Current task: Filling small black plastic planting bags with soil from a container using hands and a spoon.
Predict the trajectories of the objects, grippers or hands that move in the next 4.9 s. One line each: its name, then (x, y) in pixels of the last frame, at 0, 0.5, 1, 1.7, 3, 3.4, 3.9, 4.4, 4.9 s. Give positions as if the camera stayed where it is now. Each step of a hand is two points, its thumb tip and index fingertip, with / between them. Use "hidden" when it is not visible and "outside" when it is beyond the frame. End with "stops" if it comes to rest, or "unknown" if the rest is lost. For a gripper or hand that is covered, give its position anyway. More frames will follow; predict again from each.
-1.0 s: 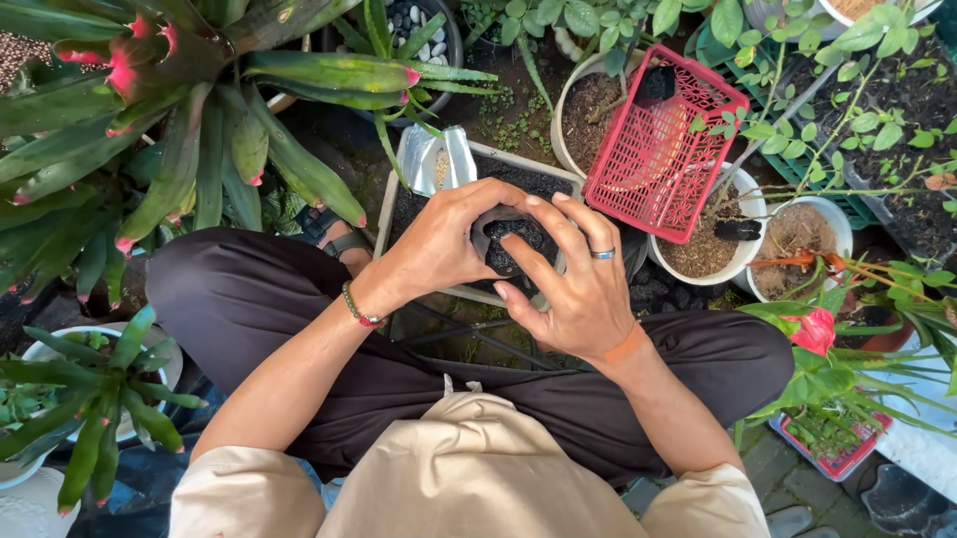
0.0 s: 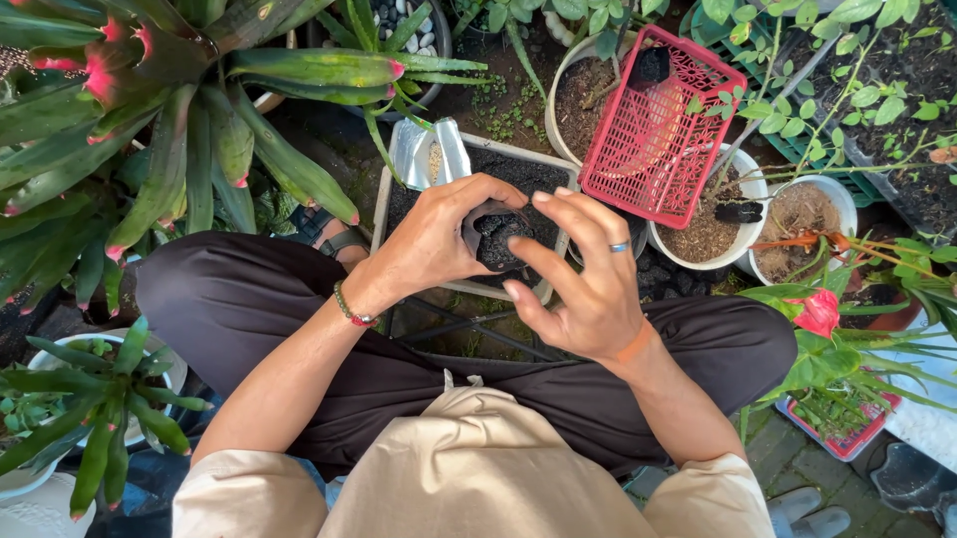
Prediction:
small black planting bag with soil: (498, 239) (445, 184) (338, 128) (329, 137) (337, 171) (340, 163) (442, 197) (501, 256) (499, 256)
left hand: (521, 266)/(519, 205) (480, 217)/(471, 146) (364, 160)/(336, 76) (364, 162)/(331, 78) (346, 217)/(345, 132) (349, 208)/(347, 125) (458, 226)/(456, 153) (516, 288)/(522, 222) (517, 288)/(521, 222)
right hand: (506, 277)/(510, 239) (546, 200)/(547, 193) (448, 163)/(448, 160) (430, 150)/(441, 137) (434, 157)/(437, 156) (434, 150)/(437, 149) (517, 185)/(519, 180) (521, 260)/(522, 256) (516, 263)/(516, 258)

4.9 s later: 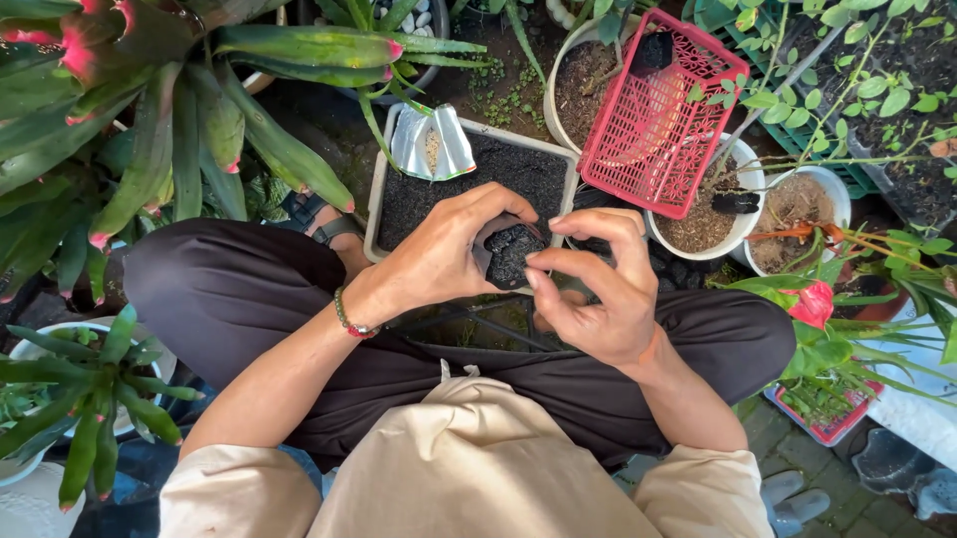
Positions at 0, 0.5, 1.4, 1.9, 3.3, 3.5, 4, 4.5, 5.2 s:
small black planting bag with soil: (510, 254) (509, 251) (510, 253) (510, 253) (507, 241) (502, 222) (573, 238) (555, 260) (520, 257)
left hand: (528, 287)/(533, 220) (530, 291)/(533, 221) (527, 291)/(531, 223) (528, 287)/(529, 220) (525, 267)/(532, 199) (523, 253)/(532, 177) (553, 269)/(585, 181) (508, 202)/(542, 191) (510, 168)/(553, 232)
right hand: (529, 263)/(530, 258) (510, 290)/(511, 253) (502, 305)/(513, 264) (502, 293)/(512, 258) (559, 255)/(554, 238) (581, 229)/(583, 236) (543, 255)/(583, 191) (528, 282)/(555, 223) (503, 274)/(527, 211)

